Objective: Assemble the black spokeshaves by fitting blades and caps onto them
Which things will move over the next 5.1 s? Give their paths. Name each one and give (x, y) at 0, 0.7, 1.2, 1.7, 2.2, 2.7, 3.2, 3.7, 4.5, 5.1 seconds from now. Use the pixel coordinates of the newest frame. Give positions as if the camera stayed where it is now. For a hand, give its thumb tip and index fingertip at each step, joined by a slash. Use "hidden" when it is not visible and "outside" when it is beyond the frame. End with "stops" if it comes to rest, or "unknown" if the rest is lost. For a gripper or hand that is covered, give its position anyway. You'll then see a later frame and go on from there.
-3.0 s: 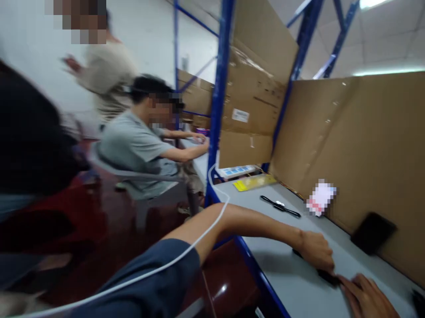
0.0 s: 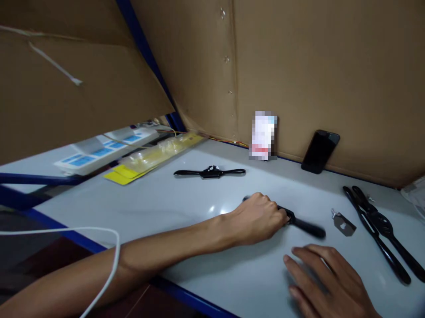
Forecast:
black spokeshave: (284, 216) (286, 226) (283, 223) (289, 219) (286, 228) (288, 226) (290, 226) (287, 225) (283, 222) (282, 222)
slotted steel blade: hidden hidden hidden hidden hidden (287, 219) (288, 220) (289, 214) (284, 194) hidden
black spokeshave cap: hidden hidden hidden (285, 212) (284, 223) (283, 211) (285, 212) (283, 218) (283, 190) (286, 199)
left hand: (279, 217)/(271, 222) (286, 214)/(269, 220) (280, 209)/(285, 209) (281, 210)/(277, 214) (280, 213)/(288, 213) (282, 217)/(281, 214) (282, 215)/(287, 214) (276, 207)/(290, 202) (287, 192)/(288, 189) (283, 203)/(292, 205)

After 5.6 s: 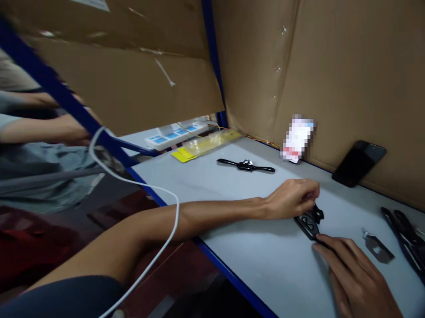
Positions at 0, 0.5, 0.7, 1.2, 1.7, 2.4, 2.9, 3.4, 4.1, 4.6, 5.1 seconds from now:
black spokeshave: (246, 166) (246, 166) (251, 168) (268, 176) (306, 216) (306, 222) (302, 213) (308, 211) (302, 221) (306, 218) (305, 211)
black spokeshave: (307, 224) (312, 223) (313, 225) (363, 240) (387, 250) stops
slotted steel blade: hidden (309, 203) (310, 205) (365, 225) (388, 235) stops
black spokeshave cap: (317, 214) (320, 214) (321, 212) (354, 228) (401, 250) stops
left hand: (310, 200)/(315, 203) (289, 167)/(298, 165) (255, 164)/(254, 162) (267, 179)/(270, 177) (306, 209)/(307, 203) (306, 213)/(295, 213) (294, 206)/(290, 212) (299, 210)/(291, 210) (303, 212)/(288, 214) (300, 210)/(290, 212) (300, 212)/(292, 212)
right hand: (341, 267)/(314, 247) (326, 255)/(312, 238) (303, 244)/(302, 212) (369, 260)/(352, 230) (334, 254)/(329, 230) (337, 254)/(336, 255) (338, 251)/(329, 241) (335, 253)/(318, 231) (324, 278)/(320, 290) (318, 275)/(308, 259) (322, 294)/(303, 266)

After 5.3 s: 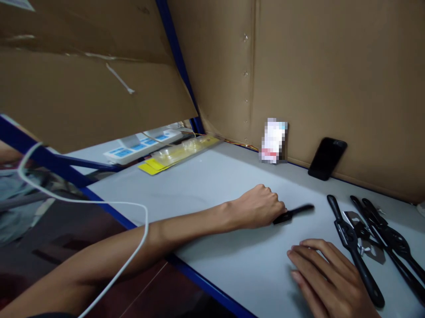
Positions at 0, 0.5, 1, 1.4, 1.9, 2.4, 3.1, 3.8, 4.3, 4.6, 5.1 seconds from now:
black spokeshave: (281, 216) (286, 214) (275, 217) (275, 218) (277, 218) (280, 210) (273, 208) (276, 206) (282, 214) (288, 222) (282, 214)
black spokeshave cap: hidden hidden hidden hidden hidden hidden hidden hidden (281, 212) (289, 220) (293, 234)
silver thumb screw: hidden hidden hidden hidden hidden hidden hidden (318, 231) (322, 230) (324, 230) (329, 230)
left hand: (280, 209)/(271, 211) (283, 213)/(275, 215) (281, 211)/(272, 212) (282, 211)/(272, 212) (282, 209)/(272, 211) (280, 203)/(270, 205) (284, 187)/(272, 194) (287, 213)/(289, 208) (282, 228)/(283, 211) (297, 239)/(287, 217) (283, 206)/(282, 201)
right hand: (303, 266)/(288, 256) (304, 251)/(294, 236) (303, 277)/(285, 267) (306, 266)/(290, 261) (306, 265)/(290, 260) (306, 265)/(290, 260) (309, 260)/(295, 255) (317, 236)/(313, 237) (317, 238)/(309, 237) (304, 250)/(292, 227) (292, 261)/(283, 238)

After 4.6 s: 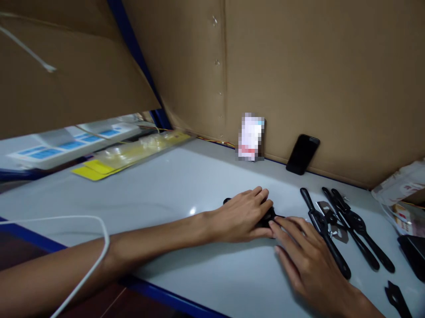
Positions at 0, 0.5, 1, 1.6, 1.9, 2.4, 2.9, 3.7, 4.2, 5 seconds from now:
black spokeshave: (267, 219) (261, 211) (262, 209) (277, 213) (279, 214) (280, 214) (283, 219) (255, 201) (272, 216) (272, 210)
slotted steel blade: hidden (257, 200) (260, 202) (256, 212) (270, 211) (296, 218) (300, 214) (305, 213) stops
black spokeshave cap: (268, 216) (271, 230) (274, 230) (302, 243) (316, 250) stops
left hand: (276, 234)/(266, 214) (262, 204)/(262, 199) (260, 208)/(261, 203) (251, 220)/(255, 208) (262, 221)/(263, 217) (272, 218)/(277, 210) (273, 256)/(286, 235) (242, 196)/(254, 197) (256, 214)/(276, 209) (260, 210)/(273, 207)
right hand: (281, 244)/(270, 223) (270, 256)/(262, 235) (275, 257)/(264, 240) (285, 245)/(273, 239) (289, 229)/(284, 222) (310, 205)/(308, 212) (322, 205)/(320, 207) (322, 224)/(305, 210) (345, 200)/(344, 205) (325, 212)/(332, 220)

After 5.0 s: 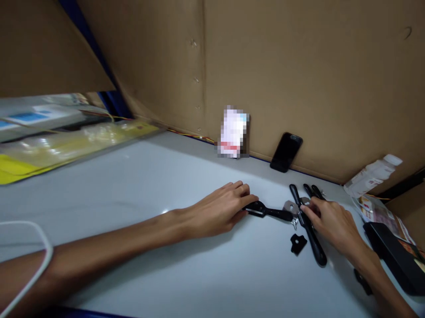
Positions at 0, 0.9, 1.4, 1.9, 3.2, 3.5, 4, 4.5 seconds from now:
black spokeshave: (256, 208) (241, 207) (243, 212) (245, 206) (262, 237) (262, 239) (265, 232) (254, 241)
left hand: (244, 210)/(257, 205) (240, 214)/(251, 213) (243, 214)/(242, 216) (233, 208)/(249, 207) (247, 238)/(246, 235) (249, 224)/(259, 221) (249, 230)/(260, 224) (234, 228)/(264, 230)
right hand: (306, 207)/(312, 214) (296, 210)/(296, 210) (291, 213)/(290, 205) (294, 210)/(298, 208) (291, 211)/(292, 212) (292, 208)/(294, 210) (292, 210)/(293, 212) (292, 208)/(291, 209)

